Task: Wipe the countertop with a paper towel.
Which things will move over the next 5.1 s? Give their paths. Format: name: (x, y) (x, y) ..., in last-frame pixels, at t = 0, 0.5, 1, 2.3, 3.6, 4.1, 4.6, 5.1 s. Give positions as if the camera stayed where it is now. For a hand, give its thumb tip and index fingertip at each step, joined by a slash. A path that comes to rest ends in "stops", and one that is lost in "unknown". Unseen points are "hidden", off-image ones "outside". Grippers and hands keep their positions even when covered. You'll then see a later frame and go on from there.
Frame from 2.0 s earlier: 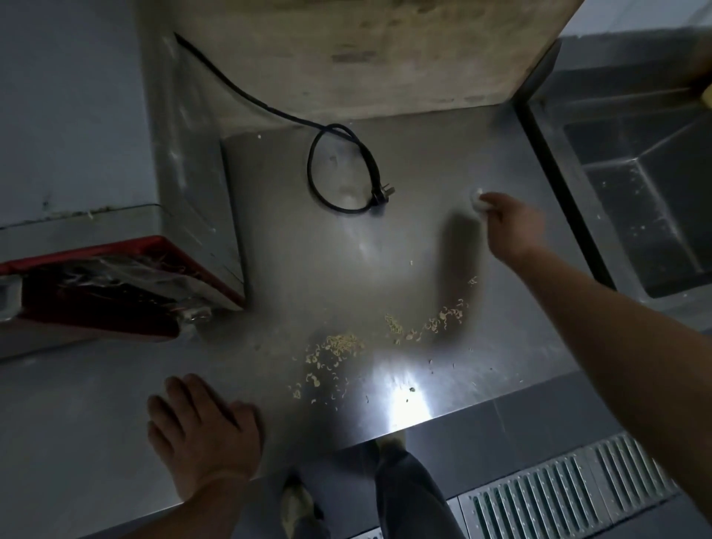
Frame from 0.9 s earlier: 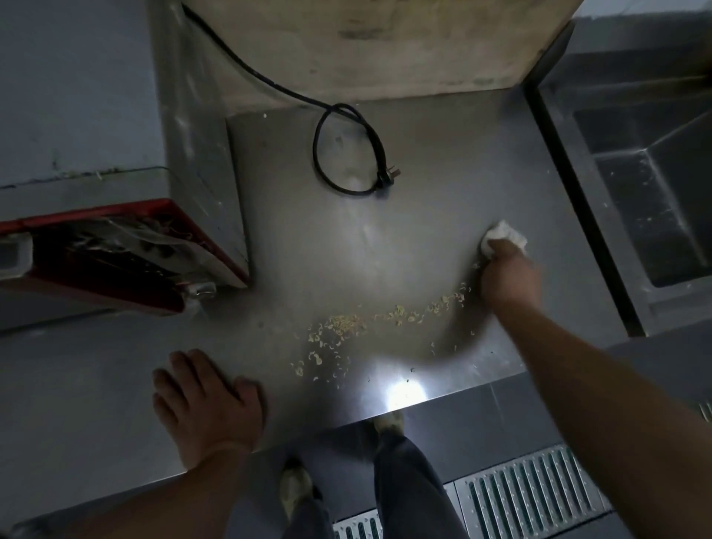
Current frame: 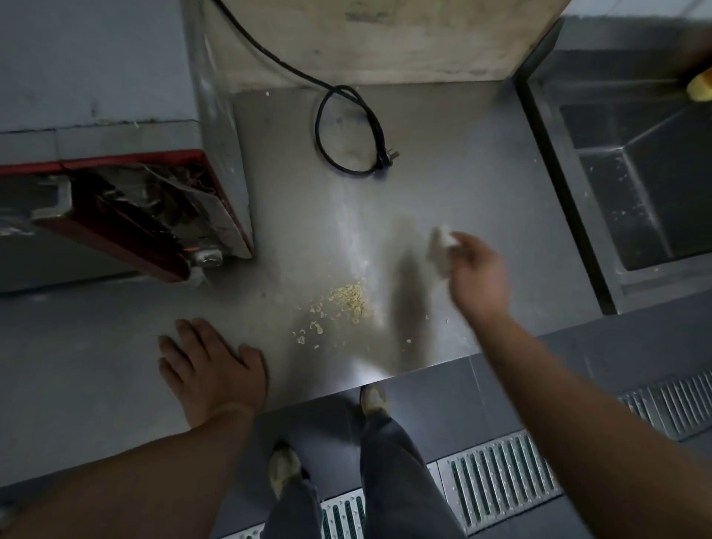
crumpled white paper towel: (443, 250) (451, 297) (429, 291) (371, 255) (287, 297) (400, 262) (306, 302) (373, 286)
pile of yellow crumbs: (347, 300) (347, 300) (347, 300) (354, 304) (300, 341) (302, 338) (297, 340) (296, 341)
right hand: (454, 250)/(451, 235) (443, 322)/(436, 309) (442, 300)/(438, 283) (366, 263)/(367, 257) (292, 304)/(285, 293) (401, 277)/(400, 265) (308, 304)/(305, 292) (369, 310)/(370, 294)

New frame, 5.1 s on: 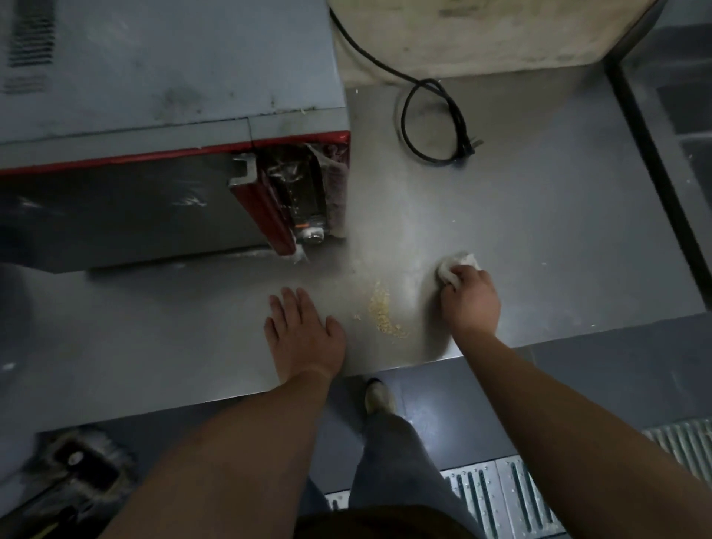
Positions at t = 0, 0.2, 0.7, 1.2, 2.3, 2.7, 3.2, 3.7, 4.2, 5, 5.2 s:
crumpled white paper towel: (456, 267) (402, 269) (279, 285) (420, 283) (289, 302) (259, 300) (365, 272) (255, 303) (345, 336) (362, 296) (361, 292)
pile of yellow crumbs: (384, 313) (381, 313) (368, 321) (368, 321) (273, 311) (223, 326) stops
left hand: (326, 317)/(297, 289) (289, 319)/(286, 307) (131, 345)/(139, 319) (165, 336)/(168, 301) (163, 337)/(165, 301) (162, 338)/(164, 301) (162, 333)/(166, 298) (162, 338)/(167, 301) (161, 339)/(165, 299) (114, 323)/(135, 307) (66, 329)/(84, 305)
right hand: (452, 289)/(452, 275) (401, 284)/(401, 271) (284, 293)/(282, 281) (419, 289)/(421, 285) (284, 316)/(292, 303) (253, 304)/(263, 290) (353, 271)/(363, 272) (252, 318)/(259, 302) (335, 354)/(347, 341) (355, 309)/(364, 301) (356, 301)/(361, 292)

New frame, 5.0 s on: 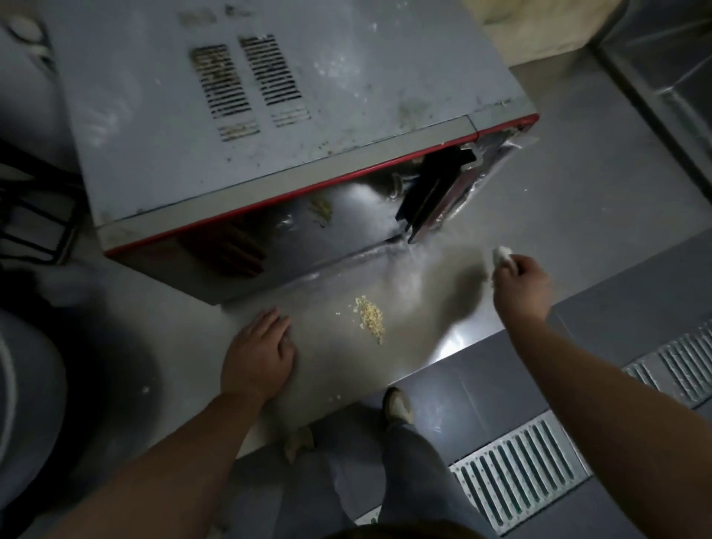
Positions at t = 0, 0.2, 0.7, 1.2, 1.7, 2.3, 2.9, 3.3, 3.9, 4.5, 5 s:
crumpled white paper towel: (503, 259) (494, 257) (434, 244) (383, 249) (247, 301) (247, 302) (375, 256) (228, 309) (175, 375) (140, 347) (196, 418)
left hand: (283, 337)/(280, 323) (236, 354)/(230, 333) (247, 360)/(227, 331) (246, 369)/(226, 335) (191, 414)/(174, 383) (185, 400)/(159, 370) (147, 422)/(116, 400) (125, 440)/(89, 419) (129, 442)/(98, 420) (134, 446)/(97, 420) (136, 443)/(98, 418)
right hand: (503, 270)/(500, 264) (496, 265)/(490, 259) (404, 249)/(415, 241) (349, 261)/(361, 248) (231, 325)/(236, 291) (240, 339)/(235, 309) (343, 275)/(359, 249) (207, 341)/(206, 306) (195, 409)/(173, 395) (152, 364)/(147, 348) (216, 448)/(198, 434)

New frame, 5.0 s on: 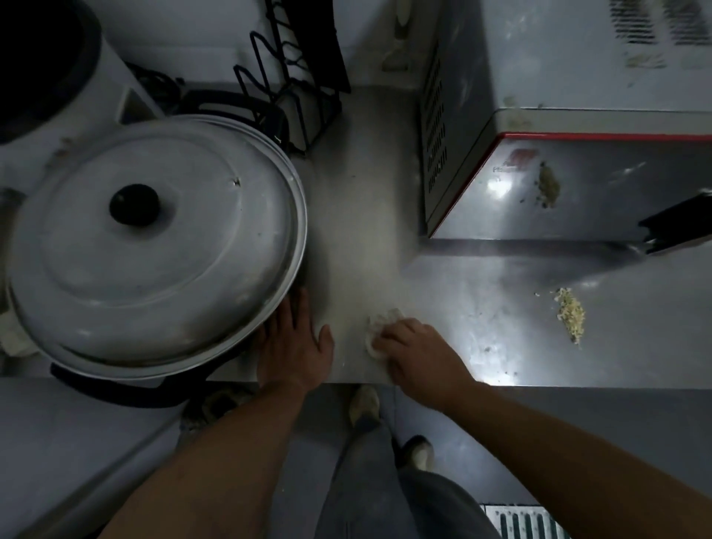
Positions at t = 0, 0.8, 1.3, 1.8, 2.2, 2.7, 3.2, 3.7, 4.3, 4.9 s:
crumpled white paper towel: (382, 332) (399, 270) (389, 130) (401, 175) (416, 278) (399, 207) (401, 149) (381, 183) (348, 144) (377, 179)
left hand: (325, 330)/(297, 296) (323, 330)/(299, 302) (324, 332)/(299, 298) (325, 335)/(308, 314) (348, 324)/(318, 295) (370, 280)/(352, 261) (364, 283)/(352, 255) (360, 269)/(348, 245) (363, 281)/(350, 250) (363, 280)/(350, 252)
right hand: (394, 366)/(378, 346) (380, 305)/(389, 276) (356, 148)/(382, 130) (362, 192)/(406, 181) (380, 303)/(413, 278) (358, 217)/(386, 206) (367, 170)/(393, 151) (348, 205)/(367, 185) (326, 165)/(337, 145) (363, 202)/(365, 185)

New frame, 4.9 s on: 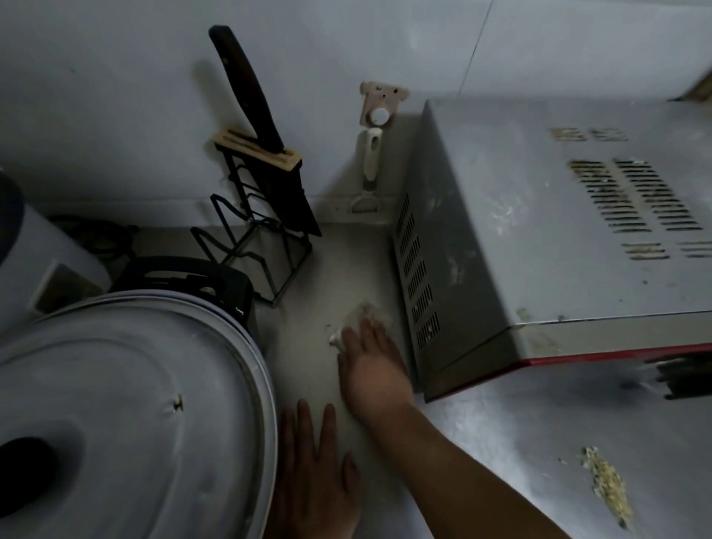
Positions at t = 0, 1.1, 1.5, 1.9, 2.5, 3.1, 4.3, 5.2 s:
crumpled white paper towel: (357, 327) (481, 462) (531, 405) (589, 440) (497, 487) (507, 529) (576, 514) (580, 457)
left hand: (352, 470)/(332, 421) (378, 468)/(329, 425) (488, 511)/(458, 454) (499, 511)/(471, 445) (436, 509)/(423, 443) (455, 511)/(432, 444) (419, 522)/(418, 467) (422, 530)/(421, 461)
right hand: (343, 357)/(344, 333) (470, 507)/(463, 473) (521, 425)/(519, 408) (585, 473)/(577, 454) outside/(481, 520) outside outside/(568, 531) (592, 485)/(589, 460)

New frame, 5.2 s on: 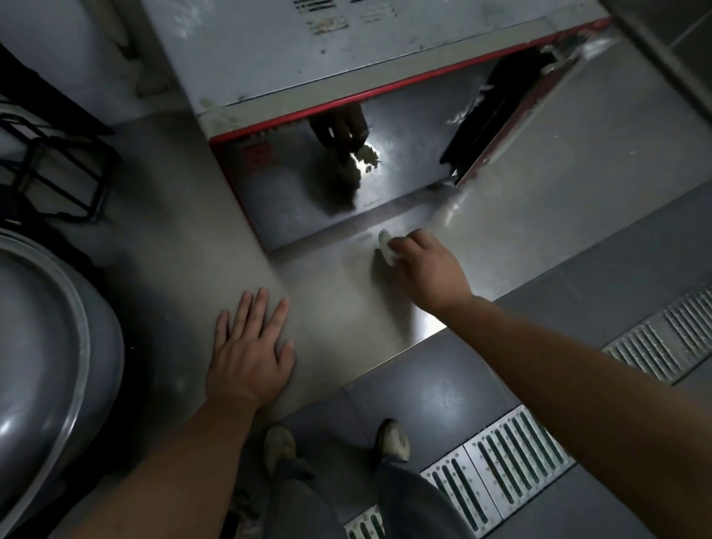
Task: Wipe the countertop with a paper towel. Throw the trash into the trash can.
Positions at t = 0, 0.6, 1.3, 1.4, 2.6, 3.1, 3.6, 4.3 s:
crumpled white paper towel: (388, 247) (460, 231) (562, 291) (582, 316) outside outside outside outside
left hand: (286, 343)/(279, 300) (293, 337)/(281, 294) (409, 307)/(388, 309) (445, 302)/(426, 299) (684, 327)/(662, 316) outside outside outside
right hand: (398, 262)/(396, 247) (458, 224)/(464, 223) (572, 280)/(564, 285) (595, 301)/(583, 305) outside outside outside outside

